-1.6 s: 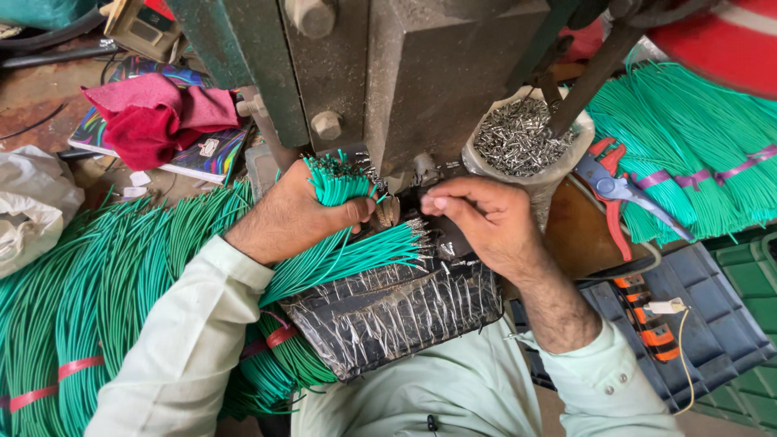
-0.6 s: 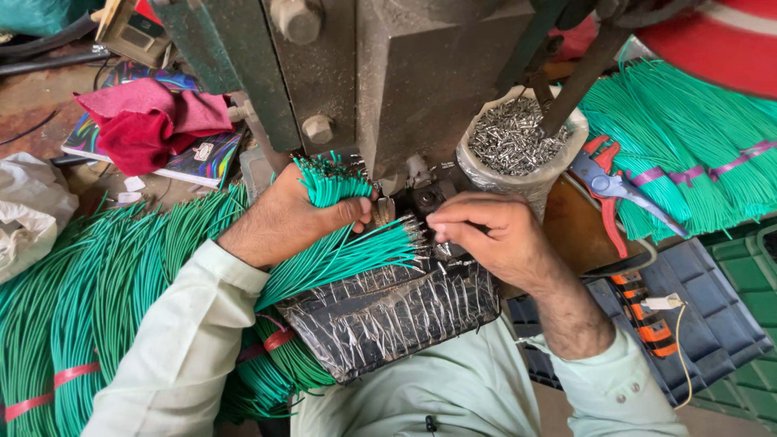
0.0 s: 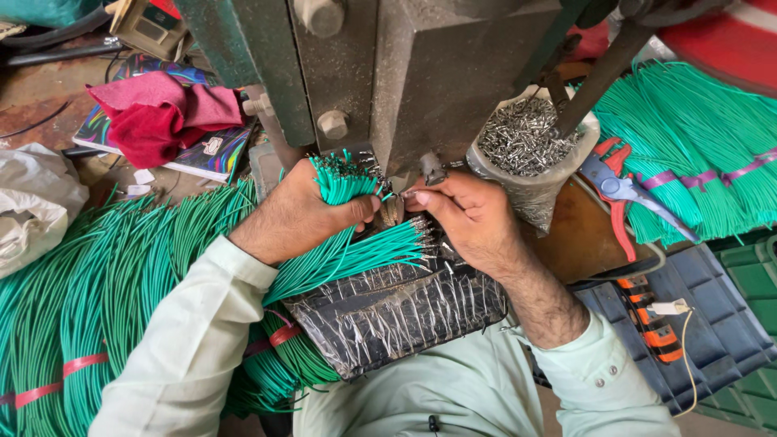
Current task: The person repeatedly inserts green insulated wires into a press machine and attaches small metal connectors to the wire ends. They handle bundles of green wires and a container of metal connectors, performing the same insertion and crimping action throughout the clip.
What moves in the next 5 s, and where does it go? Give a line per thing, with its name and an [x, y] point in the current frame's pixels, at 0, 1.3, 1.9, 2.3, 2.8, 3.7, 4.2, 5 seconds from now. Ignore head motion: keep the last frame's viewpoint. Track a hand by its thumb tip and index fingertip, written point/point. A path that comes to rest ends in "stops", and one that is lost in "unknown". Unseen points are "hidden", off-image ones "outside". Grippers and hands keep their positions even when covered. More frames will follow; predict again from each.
right hand: [426, 199]/[417, 192] [442, 208]/[435, 204] [409, 195]/[408, 193] [418, 213]/[409, 201] [459, 224]/[452, 215] [411, 198]/[409, 193] [476, 254]/[470, 242] [408, 195]/[408, 194]

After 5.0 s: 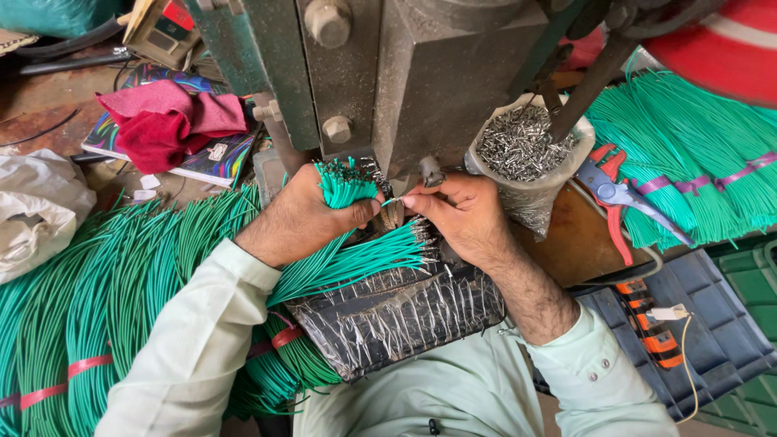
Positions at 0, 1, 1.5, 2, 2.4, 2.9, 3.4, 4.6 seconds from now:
handful of small metal connectors: hidden hidden hidden hidden hidden [532, 137] [477, 264] [475, 260]
left hand: [376, 211]/[376, 200] [386, 221]/[382, 210] [374, 211]/[376, 197] [372, 210]/[366, 209] [392, 217]/[395, 205] [378, 204]/[376, 192] [379, 213]/[377, 203] [385, 207]/[387, 198]
right hand: [410, 200]/[410, 199] [446, 227]/[443, 217] [408, 202]/[406, 197] [408, 200]/[405, 193] [475, 175]/[467, 166] [531, 133]/[524, 125] [472, 259]/[467, 255] [441, 201]/[430, 196]

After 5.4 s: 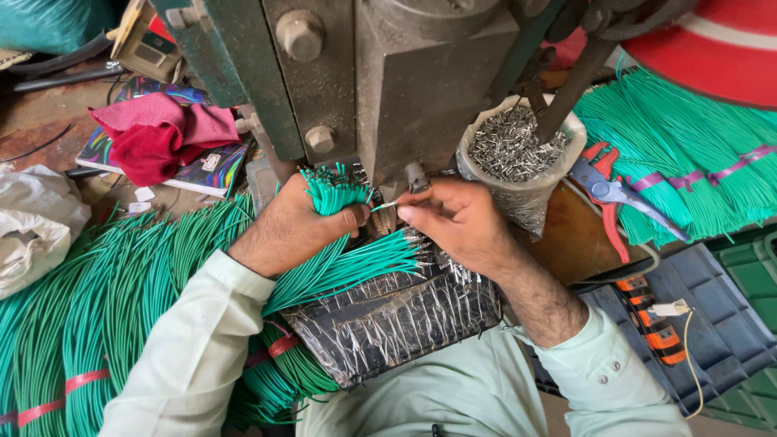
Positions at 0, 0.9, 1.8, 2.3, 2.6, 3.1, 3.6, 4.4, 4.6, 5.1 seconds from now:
right hand: [407, 215]/[401, 207] [416, 205]/[412, 200] [464, 240]/[459, 226] [422, 209]/[410, 204] [404, 207]/[400, 203] [424, 231]/[416, 221] [440, 218]/[433, 211] [402, 209]/[401, 206] [418, 227]/[410, 221] [453, 233]/[443, 222]

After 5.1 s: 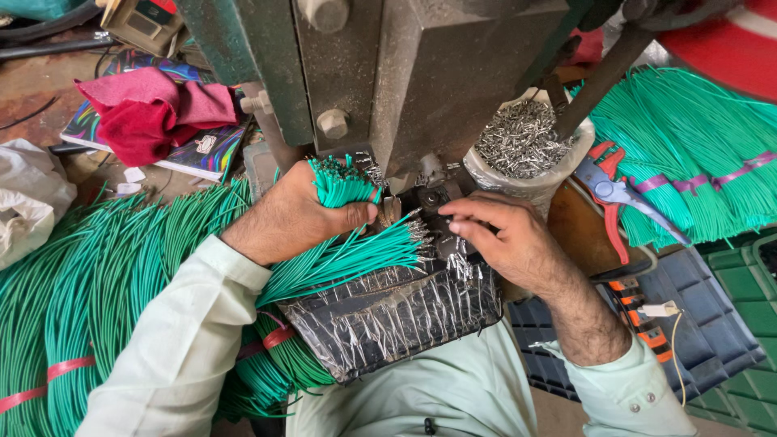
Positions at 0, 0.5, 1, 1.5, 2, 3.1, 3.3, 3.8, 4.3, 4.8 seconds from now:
right hand: [459, 226]/[448, 214] [414, 198]/[409, 194] [411, 201]/[405, 193] [454, 222]/[448, 213] [414, 194]/[408, 191] [444, 214]/[439, 204] [427, 197]/[416, 192] [411, 194]/[405, 189] [454, 267]/[446, 259] [417, 196]/[415, 189]

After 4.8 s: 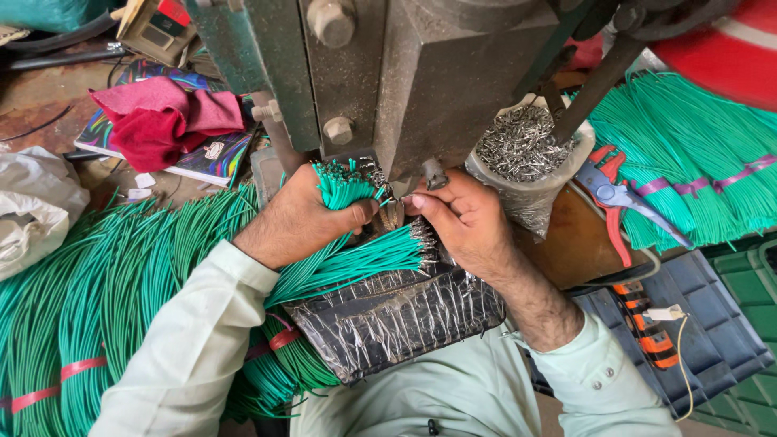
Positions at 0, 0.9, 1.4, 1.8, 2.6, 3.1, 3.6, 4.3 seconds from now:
left hand: [371, 212]/[372, 206] [375, 216]/[379, 206] [380, 217]/[378, 204] [371, 212]/[372, 206] [384, 220]/[379, 212] [383, 218]/[379, 211] [372, 211]/[377, 204] [380, 222]/[377, 216]
right hand: [421, 201]/[418, 193] [453, 224]/[446, 216] [449, 218]/[447, 211] [415, 201]/[410, 193] [471, 240]/[467, 228] [456, 208]/[452, 202] [412, 201]/[411, 198] [468, 247]/[466, 233]

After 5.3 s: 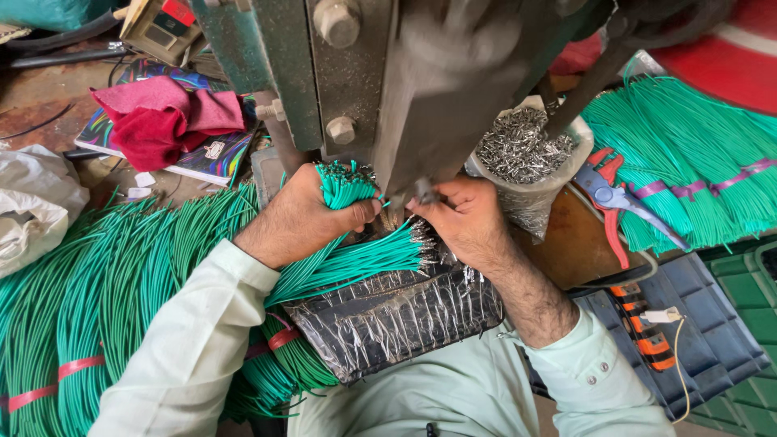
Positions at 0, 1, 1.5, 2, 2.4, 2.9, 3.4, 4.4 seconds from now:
right hand: [413, 204]/[416, 203] [442, 203]/[435, 198] [413, 203]/[412, 201] [448, 229]/[439, 220] [442, 219]/[439, 209] [413, 204]/[411, 202] [438, 236]/[429, 229] [416, 205]/[414, 203]

